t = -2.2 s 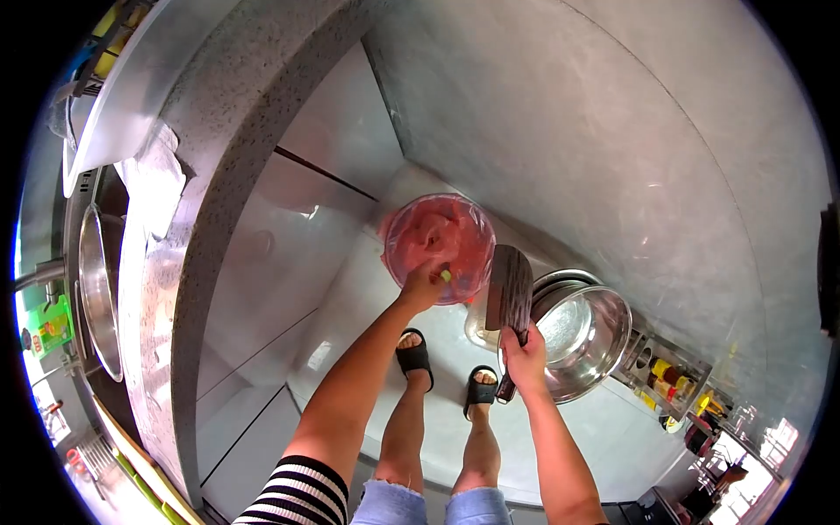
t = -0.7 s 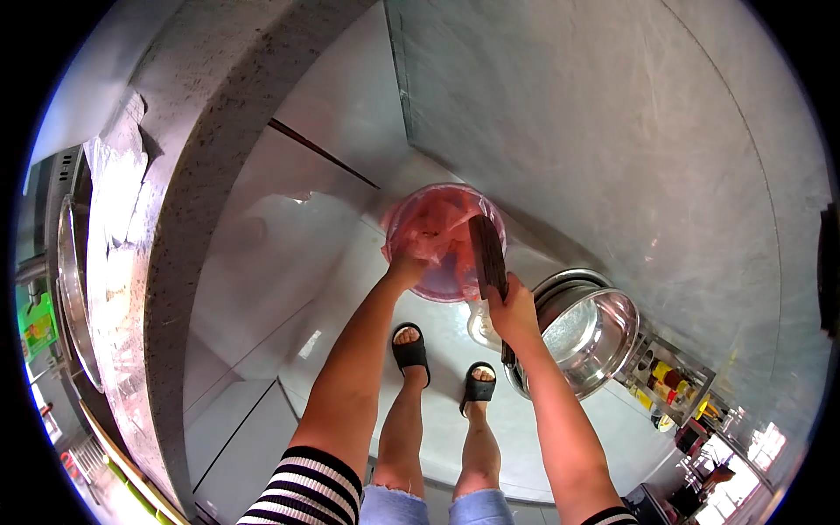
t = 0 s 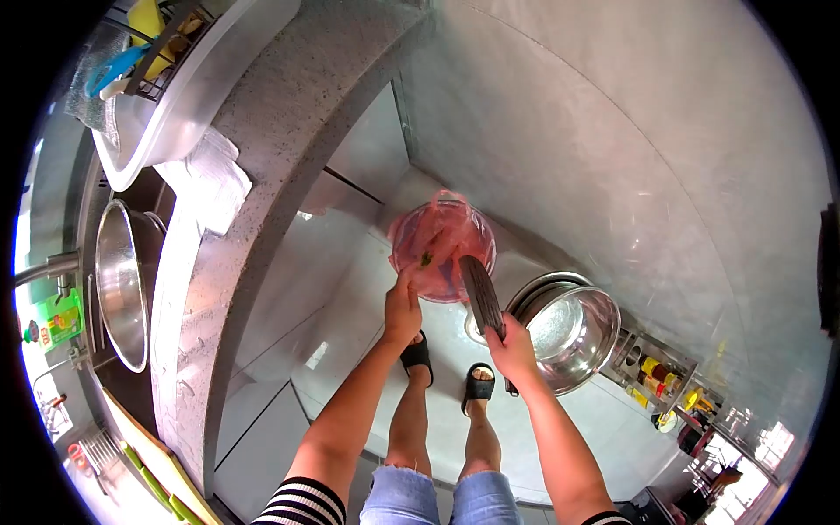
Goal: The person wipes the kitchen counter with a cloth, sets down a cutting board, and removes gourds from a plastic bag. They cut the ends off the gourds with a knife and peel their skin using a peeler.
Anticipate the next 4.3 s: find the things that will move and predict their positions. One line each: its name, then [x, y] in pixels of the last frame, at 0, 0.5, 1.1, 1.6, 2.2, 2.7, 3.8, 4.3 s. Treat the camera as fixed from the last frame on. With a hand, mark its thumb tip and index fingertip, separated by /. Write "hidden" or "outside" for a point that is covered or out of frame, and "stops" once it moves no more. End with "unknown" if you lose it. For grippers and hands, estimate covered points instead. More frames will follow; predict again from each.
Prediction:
cleaver with dark handle: [483, 302] [490, 319] [474, 437] [167, 510] [127, 430] [113, 442] stops
left hand: [412, 286]/[411, 261] [428, 322]/[417, 290] [388, 475]/[379, 440] outside outside/[160, 520] [134, 507]/[129, 499] unknown
right hand: [488, 329]/[496, 326] [493, 343]/[501, 339] [487, 484]/[495, 475] outside [151, 460]/[131, 445] [122, 464]/[109, 451] unknown

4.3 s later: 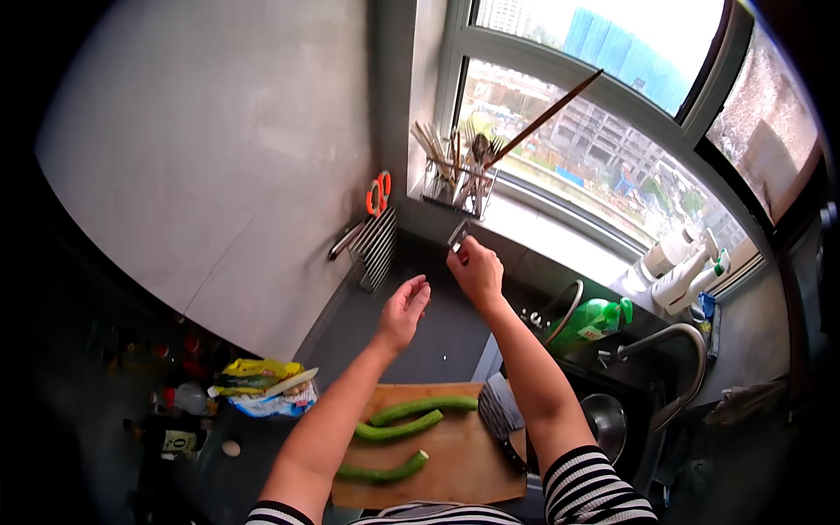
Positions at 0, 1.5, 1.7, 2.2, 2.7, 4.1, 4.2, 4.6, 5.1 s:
peeler with red-brown handle: [458, 241] [515, 437] [532, 442] [518, 442] [505, 421] [511, 409] [510, 403] [502, 417] [514, 426]
long green gourd: [423, 406] [446, 445] [459, 460] [463, 477] [466, 496] [452, 489] [449, 491] [451, 487] [453, 485]
left hand: [426, 289]/[426, 278] [455, 452]/[455, 445] [463, 458]/[470, 457] [476, 489]/[475, 466] [479, 511]/[485, 481] [464, 513]/[463, 471] [461, 513]/[458, 471] [463, 507]/[459, 466] [472, 495]/[462, 469]
right hand: [453, 254]/[463, 254] [495, 452]/[494, 452] [509, 451]/[510, 448] [487, 460]/[486, 457] [476, 450]/[477, 446] [480, 429]/[484, 429] [483, 426]/[485, 428] [474, 445]/[474, 441] [486, 441]/[487, 442]

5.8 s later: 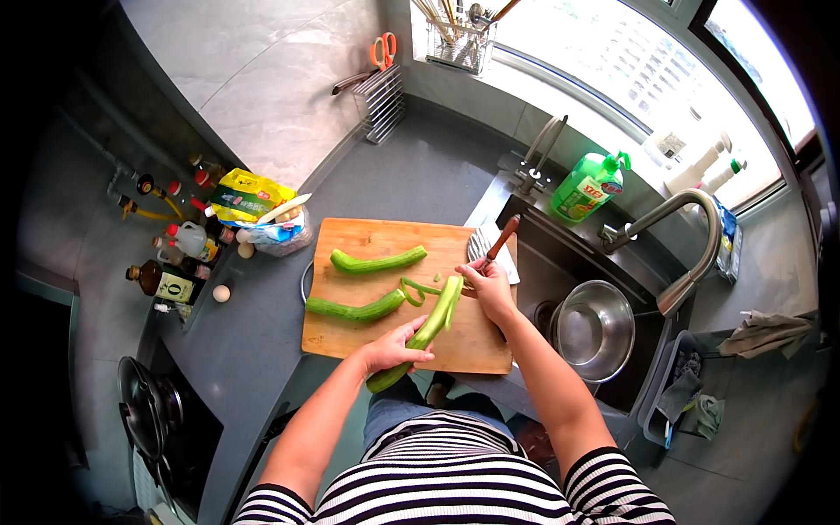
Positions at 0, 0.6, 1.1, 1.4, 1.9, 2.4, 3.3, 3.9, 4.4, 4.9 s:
peeler with red-brown handle: [495, 249] [467, 263] [488, 260] [491, 258] [476, 252] [471, 265] [470, 245] [462, 259] [490, 235] [444, 258]
long green gourd: [424, 335] [422, 336] [413, 332] [410, 333] [401, 328] [414, 325] [398, 331] [417, 331] [399, 333] [411, 334]
left hand: [432, 359]/[439, 320] [440, 344]/[448, 318] [421, 349]/[439, 315] [413, 354]/[434, 320] [417, 336]/[417, 301] [434, 330]/[428, 294] [411, 351]/[415, 309] [436, 339]/[438, 301] [415, 351]/[421, 307] [433, 344]/[429, 299]
right hand: [461, 267]/[466, 271] [435, 286]/[437, 289] [457, 261]/[454, 266] [456, 261]/[458, 265] [447, 281]/[451, 283] [432, 289]/[426, 291] [450, 272]/[460, 277] [424, 282]/[428, 274] [452, 265]/[455, 263] [412, 299]/[415, 292]

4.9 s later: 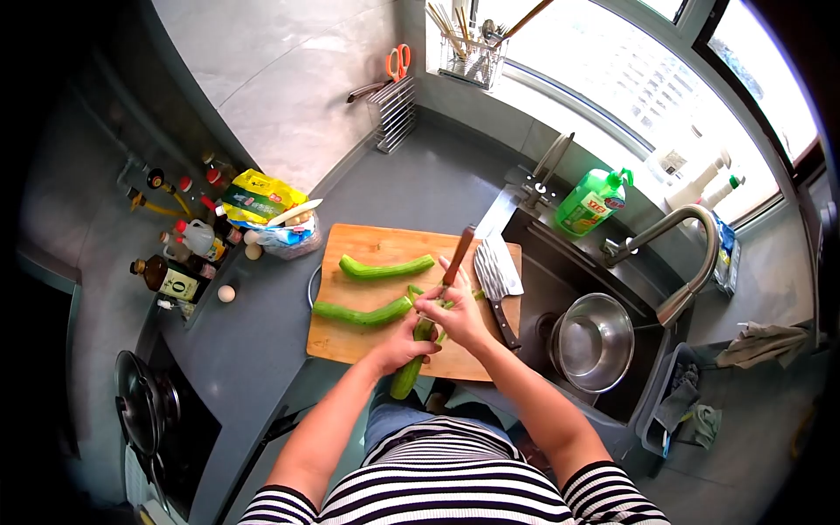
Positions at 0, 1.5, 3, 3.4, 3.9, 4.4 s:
peeler with red-brown handle: [454, 266] [492, 255] [506, 245] [456, 281] [475, 266] [504, 241]
long green gourd: [419, 340] [425, 337] [423, 329] [408, 325] [423, 331] [426, 331]
left hand: [440, 350]/[437, 306] [442, 342]/[448, 318] [433, 337]/[440, 306] [414, 334]/[419, 305] [435, 334]/[448, 309] [448, 331]/[443, 299]
right hand: [422, 305]/[424, 298] [454, 268]/[454, 271] [464, 258]/[464, 259] [467, 287]/[474, 284] [436, 297]/[439, 294] [467, 261]/[468, 261]

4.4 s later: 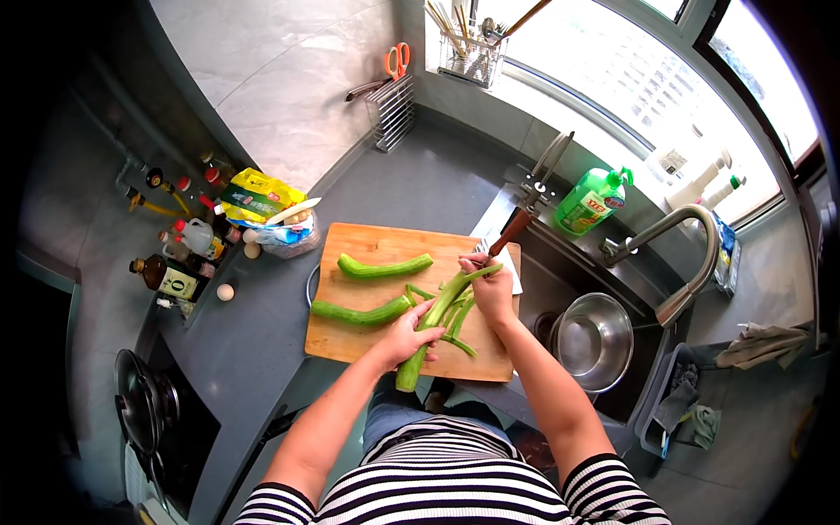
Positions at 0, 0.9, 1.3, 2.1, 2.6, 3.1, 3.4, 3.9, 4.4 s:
peeler with red-brown handle: [503, 240] [465, 262] [510, 234] [510, 229] [472, 249] [514, 280] [517, 248] [463, 267] [461, 262]
long green gourd: [424, 331] [425, 329] [430, 329] [429, 329] [417, 315] [427, 287] [440, 318] [408, 322] [400, 316]
left hand: [446, 330]/[441, 298] [440, 335]/[448, 298] [435, 350]/[447, 306] [434, 349]/[447, 312] [424, 317]/[431, 306] [432, 294]/[434, 272] [428, 291]/[464, 294] [423, 319]/[443, 295] [415, 322]/[437, 296]
right hand: [466, 261]/[466, 260] [429, 303]/[430, 296] [467, 253]/[465, 255] [467, 251]/[466, 253] [469, 273]/[474, 271] [480, 282]/[470, 280] [484, 263]/[474, 261] [415, 303]/[414, 292] [413, 290]/[414, 279]

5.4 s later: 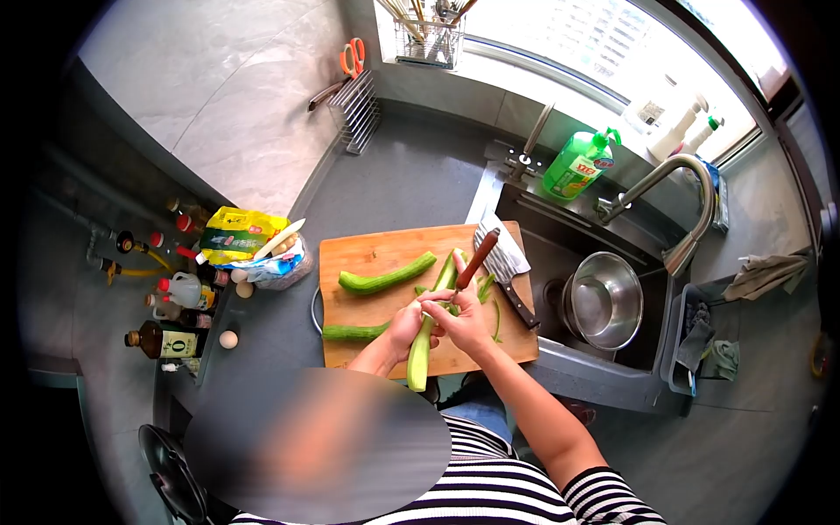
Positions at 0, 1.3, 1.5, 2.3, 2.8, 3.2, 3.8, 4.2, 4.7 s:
peeler with red-brown handle: [472, 266] [496, 242] [507, 228] [490, 250] [507, 222] [470, 275] [492, 230] [510, 238] [461, 264]
left hand: [429, 294]/[448, 296] [431, 292]/[446, 318] [428, 295]/[443, 322] [433, 295]/[450, 312] [436, 303]/[449, 316] [419, 297]/[434, 308] [443, 309]/[450, 306] [429, 307]/[440, 306] [402, 272]/[454, 289]
right hand: [429, 305]/[427, 296] [451, 264]/[448, 259] [467, 249]/[463, 249] [446, 275]/[445, 275] [467, 245]/[465, 247] [468, 274]/[468, 269] [454, 261]/[448, 260] [471, 255]/[468, 256] [426, 306]/[426, 298]

